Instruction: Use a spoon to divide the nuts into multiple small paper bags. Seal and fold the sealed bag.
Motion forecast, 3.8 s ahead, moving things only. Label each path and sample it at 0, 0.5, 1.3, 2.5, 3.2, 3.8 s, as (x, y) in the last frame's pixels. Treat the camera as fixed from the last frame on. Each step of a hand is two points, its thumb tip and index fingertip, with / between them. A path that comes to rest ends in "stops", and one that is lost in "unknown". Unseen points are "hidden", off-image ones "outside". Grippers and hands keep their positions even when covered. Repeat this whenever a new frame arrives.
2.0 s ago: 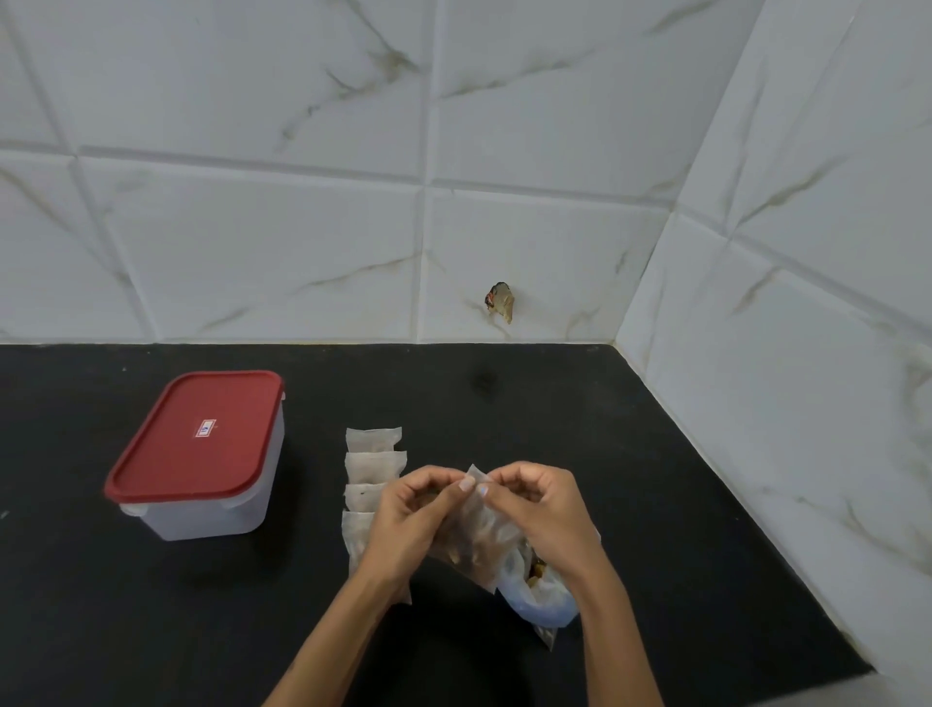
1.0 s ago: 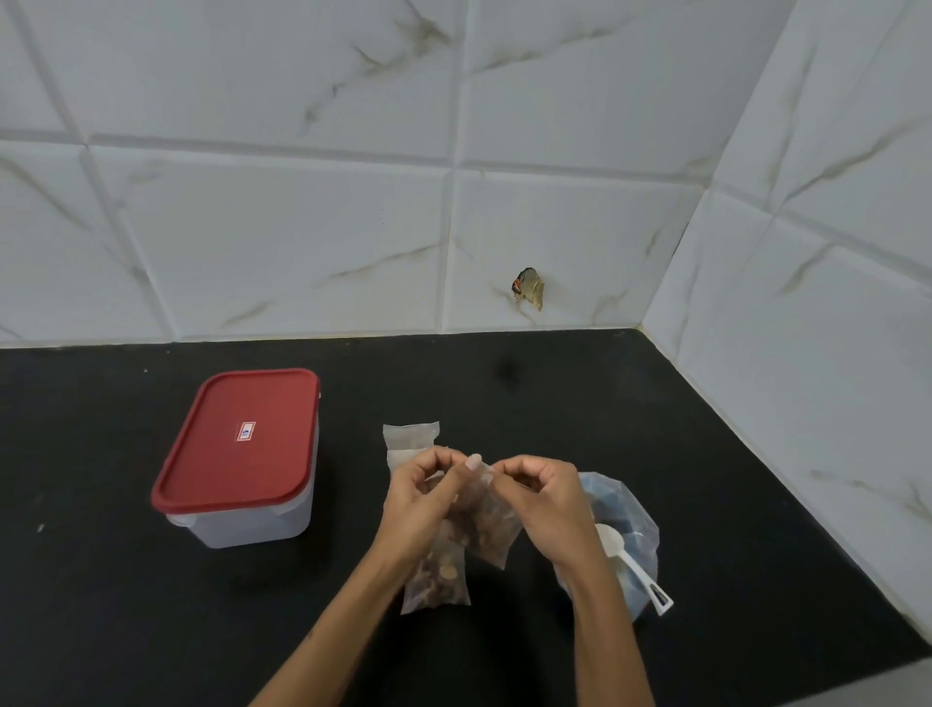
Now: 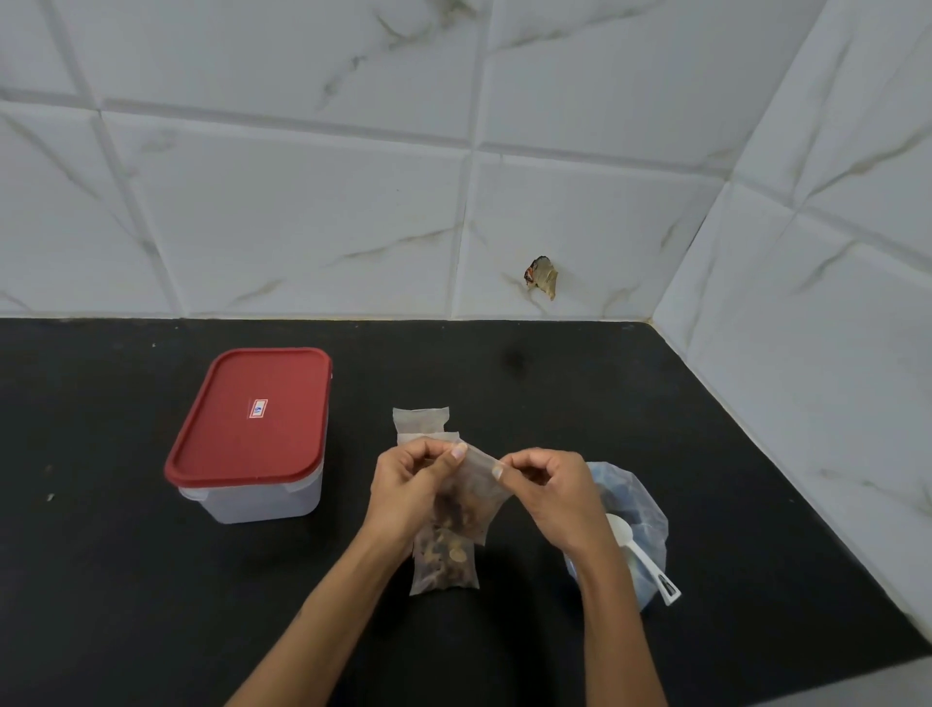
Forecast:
small paper bag of nuts: (466, 496) (455, 541) (452, 581) stops
white plastic spoon: (639, 554) (639, 554) (639, 554) (668, 547) (673, 551) (700, 544)
clear zip bag with blue seal: (622, 531) (622, 531) (622, 531) (622, 531) (622, 531) (644, 561)
left hand: (463, 447)/(469, 462) (436, 487)/(448, 504) (413, 549)/(410, 534) (671, 567)/(629, 514) (688, 573)/(633, 516) (691, 537)/(646, 514)
right hand: (495, 469)/(488, 472) (496, 499)/(488, 505) (487, 533)/(486, 523) (676, 556)/(671, 558) (681, 556)/(673, 552) (707, 562)/(699, 551)

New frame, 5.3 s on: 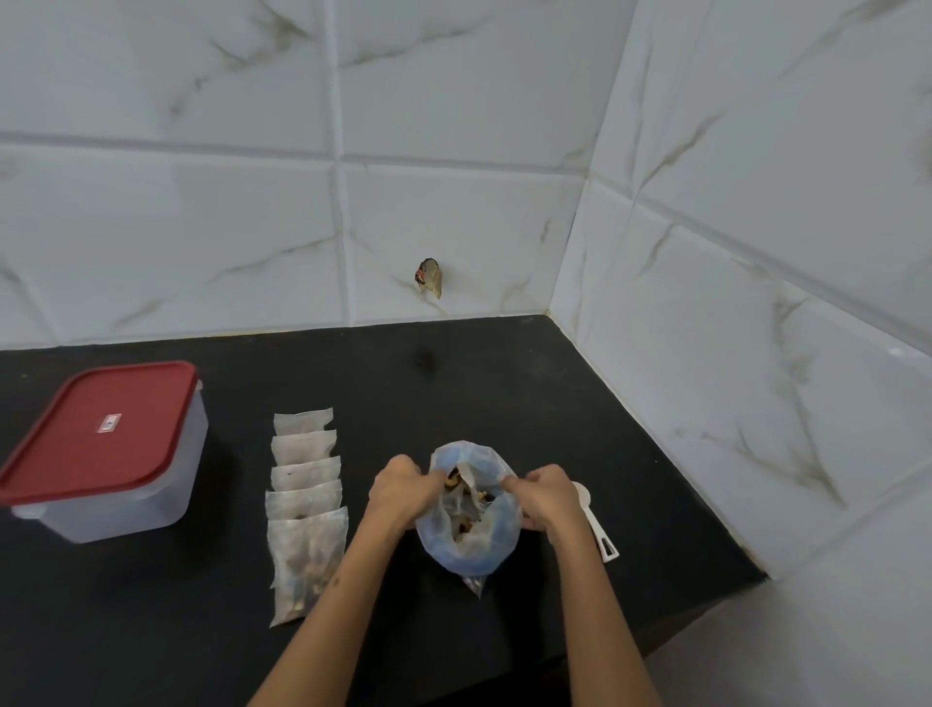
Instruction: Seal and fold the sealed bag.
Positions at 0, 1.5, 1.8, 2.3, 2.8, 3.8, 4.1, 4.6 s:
clear zip bag with blue seal: (470, 513) (468, 514) (473, 508) (471, 498) (472, 491) (470, 501) (470, 503) (481, 501)
left hand: (437, 473)/(425, 492) (438, 457)/(433, 447) (437, 478)/(406, 483) (435, 500)/(422, 500) (454, 505)/(449, 479) (464, 503)/(454, 492) (456, 501)/(437, 502) (433, 421)/(442, 444)
right hand: (503, 480)/(521, 480) (479, 438)/(484, 431) (484, 480)/(515, 474) (502, 490)/(524, 486) (489, 506)/(485, 490) (503, 507)/(501, 479) (505, 511)/(518, 501) (499, 402)/(523, 438)

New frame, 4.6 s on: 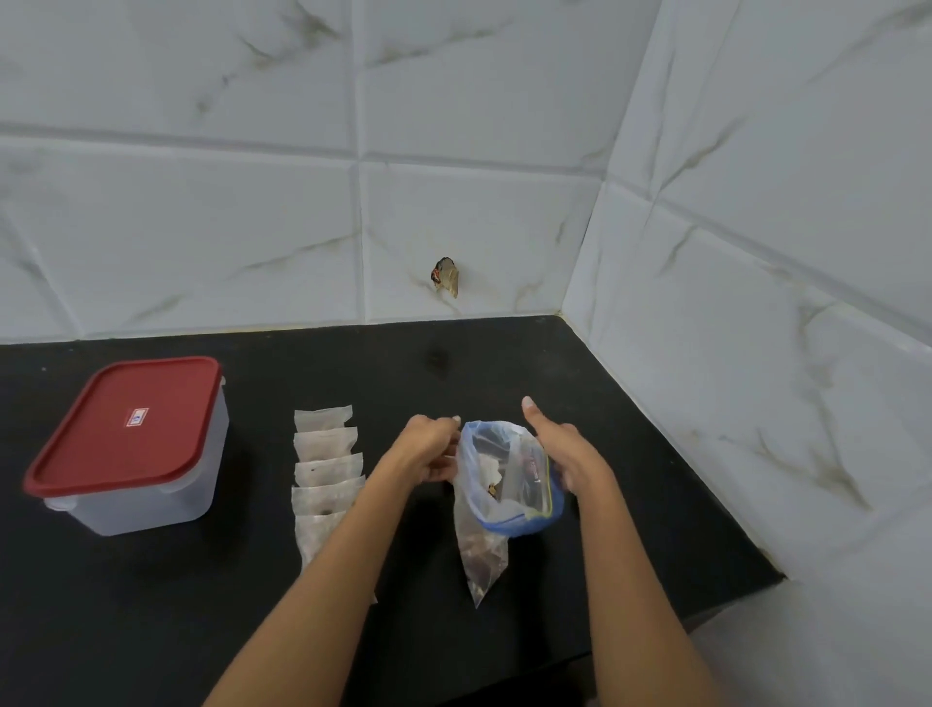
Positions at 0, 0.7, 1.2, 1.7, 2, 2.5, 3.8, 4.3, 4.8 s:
clear zip bag with blue seal: (499, 499) (506, 497) (487, 499) (480, 491) (488, 493) (487, 498) (506, 506) stops
left hand: (457, 419)/(464, 442) (483, 437)/(479, 435) (469, 438)/(466, 423) (458, 430)/(452, 420) (473, 400)/(472, 418) (460, 428)/(462, 403) (468, 502)/(456, 497) (457, 491)/(451, 495) (526, 415)/(497, 409)
right hand: (522, 401)/(542, 437) (506, 431)/(517, 401) (494, 428)/(496, 404) (499, 409)/(509, 385) (495, 409)/(500, 412) (512, 416)/(504, 410) (533, 510)/(545, 485) (573, 495)/(575, 472) (539, 441)/(547, 454)

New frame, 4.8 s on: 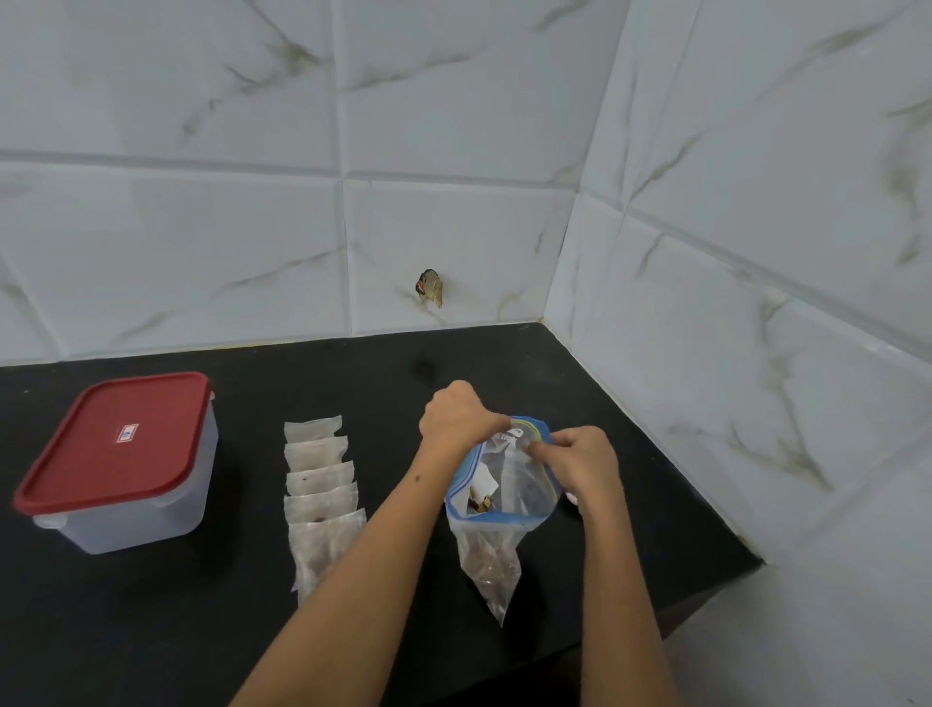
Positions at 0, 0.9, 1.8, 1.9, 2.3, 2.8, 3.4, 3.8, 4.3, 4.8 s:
clear zip bag with blue seal: (498, 506) (515, 485) (491, 477) (487, 475) (474, 481) (517, 474) (510, 491) (506, 479) (527, 469) (507, 456)
left hand: (512, 417)/(484, 412) (461, 416)/(466, 408) (416, 423)/(429, 412) (423, 423)/(429, 413) (437, 468)/(410, 403) (437, 532)/(447, 483) (493, 443)/(499, 421) (599, 445)/(565, 409) (584, 407)/(558, 407) (479, 481)/(414, 421)
right hand: (524, 441)/(532, 453) (581, 477)/(582, 470) (589, 439)/(588, 434) (574, 432)/(590, 404) (480, 444)/(478, 436) (517, 424)/(523, 425) (652, 442)/(645, 419) (573, 537)/(566, 511) (570, 539)/(579, 520) (590, 430)/(605, 423)

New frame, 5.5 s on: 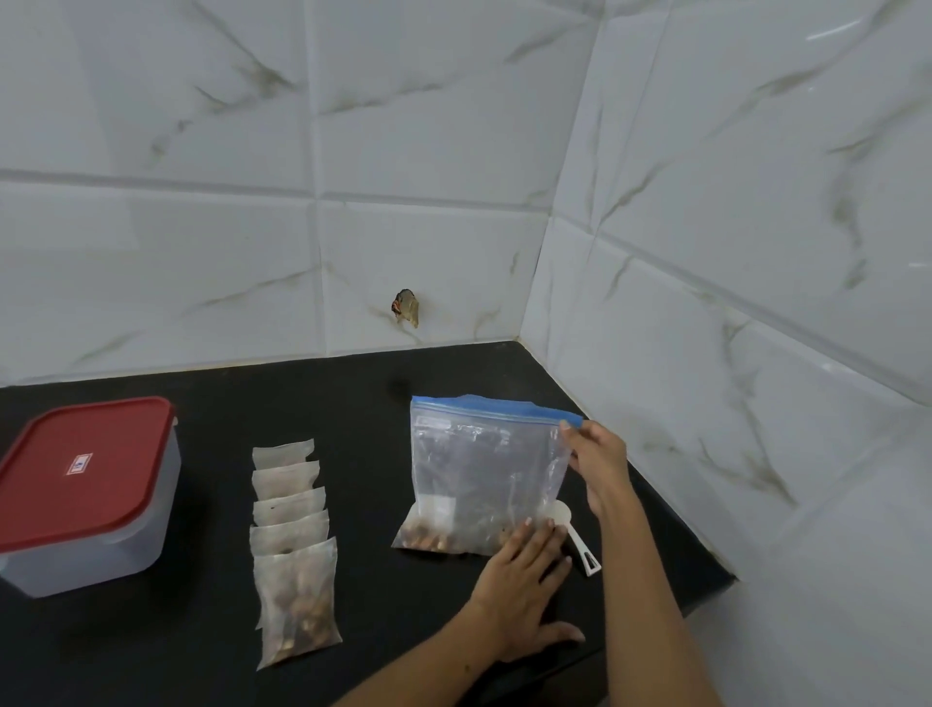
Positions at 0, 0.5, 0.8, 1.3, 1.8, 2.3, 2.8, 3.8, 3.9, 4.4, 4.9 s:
clear zip bag with blue seal: (484, 477) (496, 487) (497, 496) (492, 507) (490, 504) (500, 507) (494, 507) (482, 511) (481, 511) (472, 500) (467, 499)
left hand: (586, 637)/(573, 547) (446, 424)/(395, 405) (433, 435)/(449, 438) (420, 445)/(452, 451) (437, 457)/(454, 457) (452, 441)/(464, 445) (438, 451)/(453, 458) (420, 455)/(425, 451) (419, 451)/(426, 450) (411, 438)/(413, 440) (427, 447)/(420, 423)
right hand: (560, 427)/(558, 426) (582, 441)/(567, 439) (593, 442)/(591, 437) (432, 436)/(419, 424) (426, 452)/(413, 437) (445, 434)/(439, 425) (440, 463)/(442, 418) (422, 457)/(425, 449) (421, 454)/(423, 447) (447, 445)/(446, 439) (440, 447)/(438, 439)

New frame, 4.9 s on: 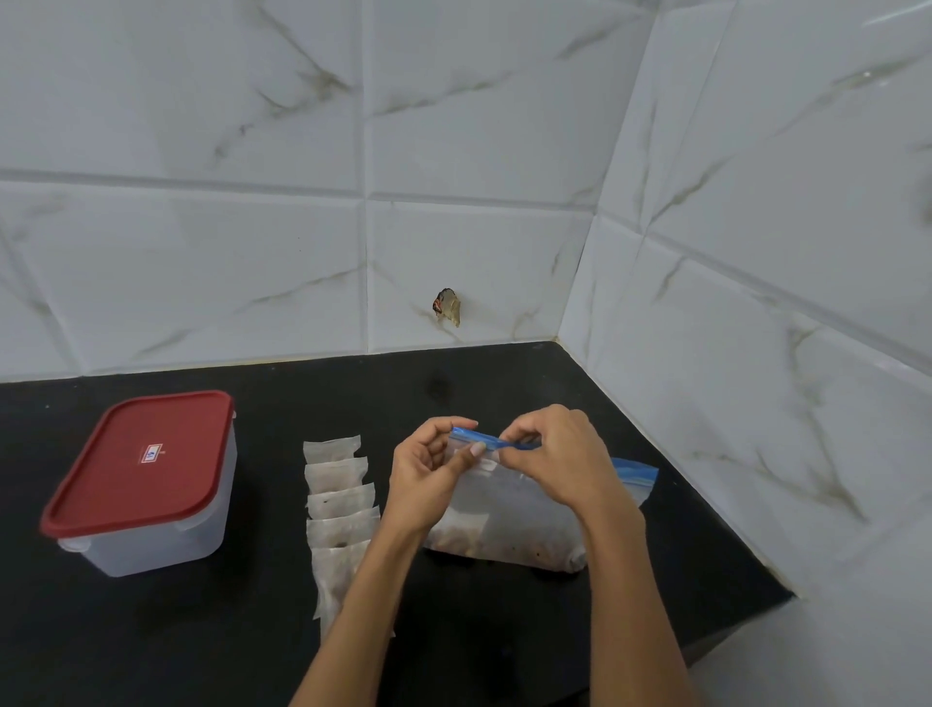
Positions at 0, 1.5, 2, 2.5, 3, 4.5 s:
clear zip bag with blue seal: (524, 503) (527, 501) (530, 499) (535, 498) (549, 503) (536, 503)
left hand: (483, 449)/(476, 425) (465, 441)/(475, 430) (457, 430)/(466, 434) (497, 424)/(476, 370) (574, 455)/(575, 441) (538, 449)/(534, 435)
right hand: (496, 449)/(493, 441) (601, 486)/(592, 466) (619, 465)/(615, 463) (625, 459)/(623, 462) (623, 469)/(621, 455) (555, 453)/(553, 450)

